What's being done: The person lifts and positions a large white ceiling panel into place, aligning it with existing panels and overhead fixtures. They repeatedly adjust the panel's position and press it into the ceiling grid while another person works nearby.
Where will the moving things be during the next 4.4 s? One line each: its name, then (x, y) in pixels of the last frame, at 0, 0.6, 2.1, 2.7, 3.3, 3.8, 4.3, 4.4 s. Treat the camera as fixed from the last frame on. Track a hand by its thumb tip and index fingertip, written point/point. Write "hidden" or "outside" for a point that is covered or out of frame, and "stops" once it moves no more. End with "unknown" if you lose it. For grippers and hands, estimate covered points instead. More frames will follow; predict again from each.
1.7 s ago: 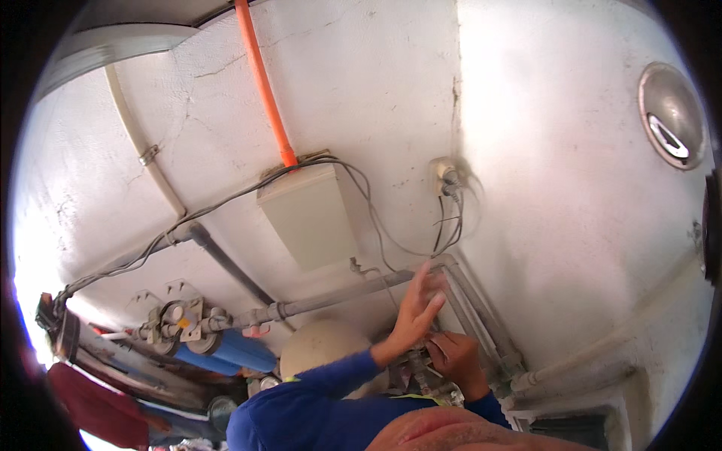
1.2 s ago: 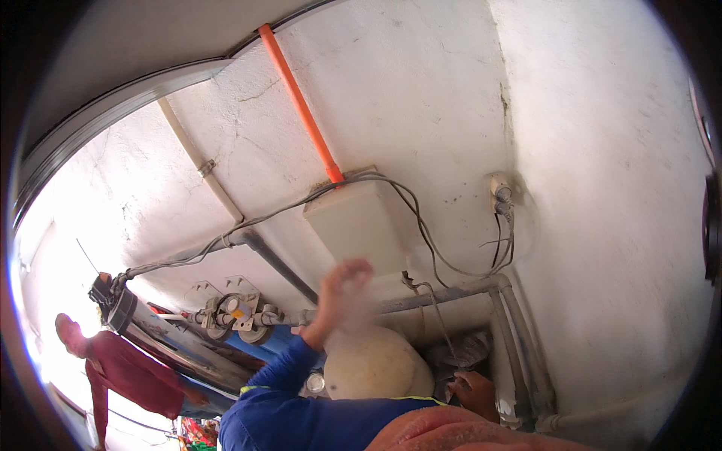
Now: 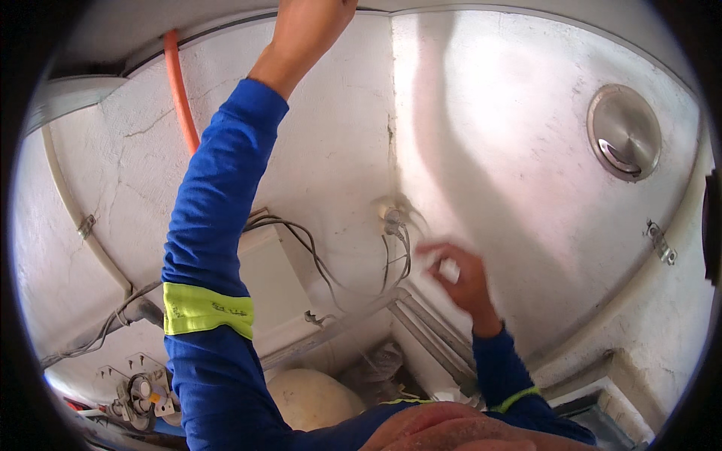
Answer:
large white ceiling panel: (152, 18) outside outside hidden hidden hidden hidden hidden
left hand: outside (384, 11)/(378, 6) (222, 22)/(266, 20) (121, 162)/(102, 140) unknown
right hand: (423, 269)/(421, 254) (531, 37)/(526, 8) unknown

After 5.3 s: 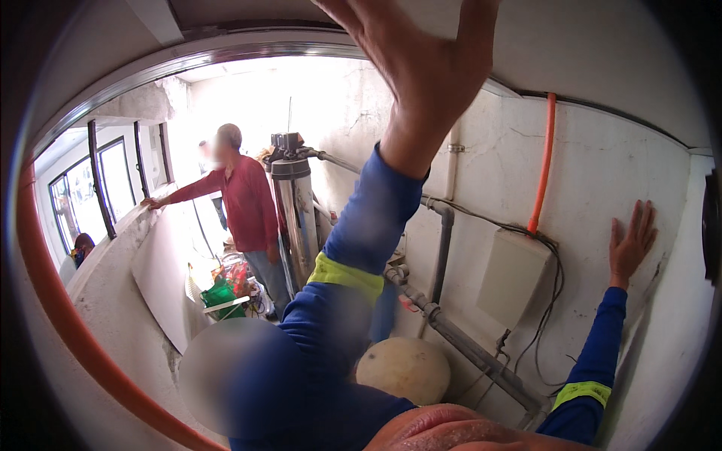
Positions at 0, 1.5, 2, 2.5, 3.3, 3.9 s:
large white ceiling panel: (553, 45) hidden hidden (616, 24) (473, 12) (500, 14)

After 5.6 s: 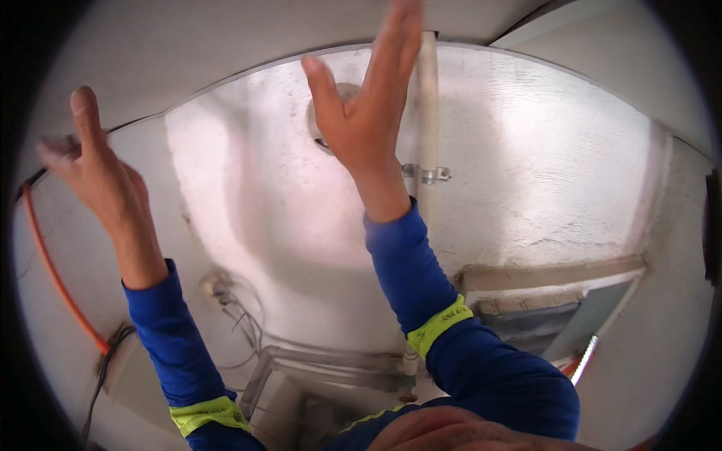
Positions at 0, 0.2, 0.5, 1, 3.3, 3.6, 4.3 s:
large white ceiling panel: (209, 39) (271, 29) (291, 13) outside (180, 63) (180, 63) (267, 44)
left hand: (103, 96)/(59, 117) (135, 69)/(112, 88) unknown
right hand: (309, 48)/outside (372, 100)/(389, 61) (539, 142)/(542, 107) unknown

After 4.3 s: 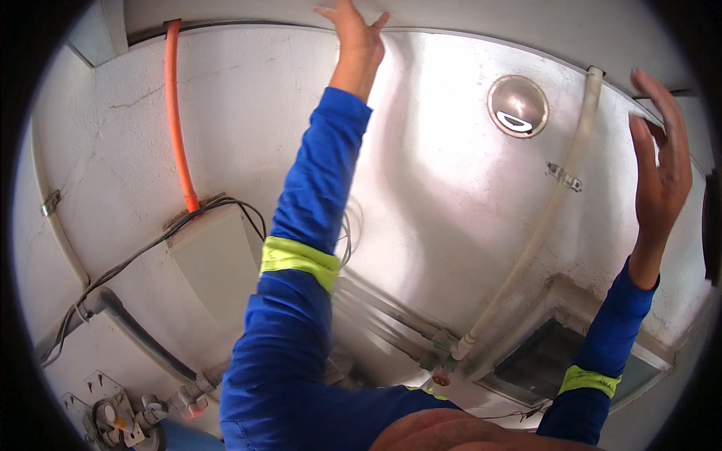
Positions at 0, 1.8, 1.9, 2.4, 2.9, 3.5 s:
large white ceiling panel: (474, 16) (542, 31) (558, 35) outside stops
left hand: outside/(319, 4) (209, 48)/(211, 32) (260, 35)/(269, 22) (502, 64)/(492, 52) (554, 78)/(545, 65) (594, 115)/(605, 96)
right hand: (634, 122)/(640, 82) (631, 74)/(632, 47) (629, 79)/(629, 52) (600, 158)/(597, 137) (608, 171)/(612, 146) (635, 268)/(640, 250)

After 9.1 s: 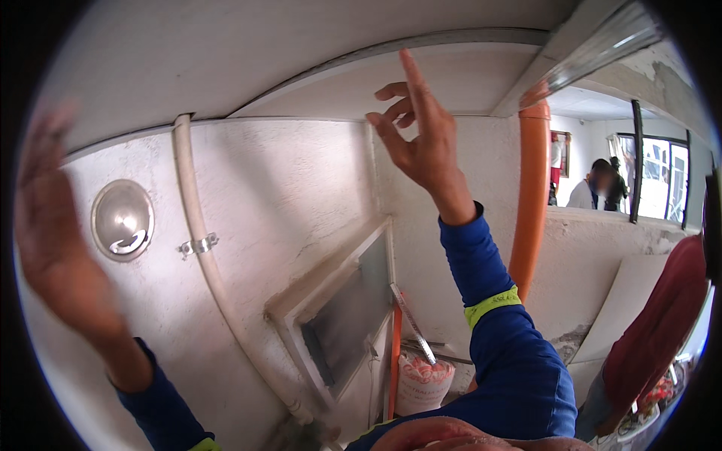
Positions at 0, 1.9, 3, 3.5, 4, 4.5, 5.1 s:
large white ceiling panel: (214, 56) hidden (253, 88) (253, 88) hidden hidden hidden
right hand: (370, 115)/(404, 50) (488, 81)/(517, 9) (533, 157)/(557, 109) (537, 217)/(552, 174) (534, 289)/(531, 280) (522, 443)/(523, 445) (487, 398)/(485, 396)

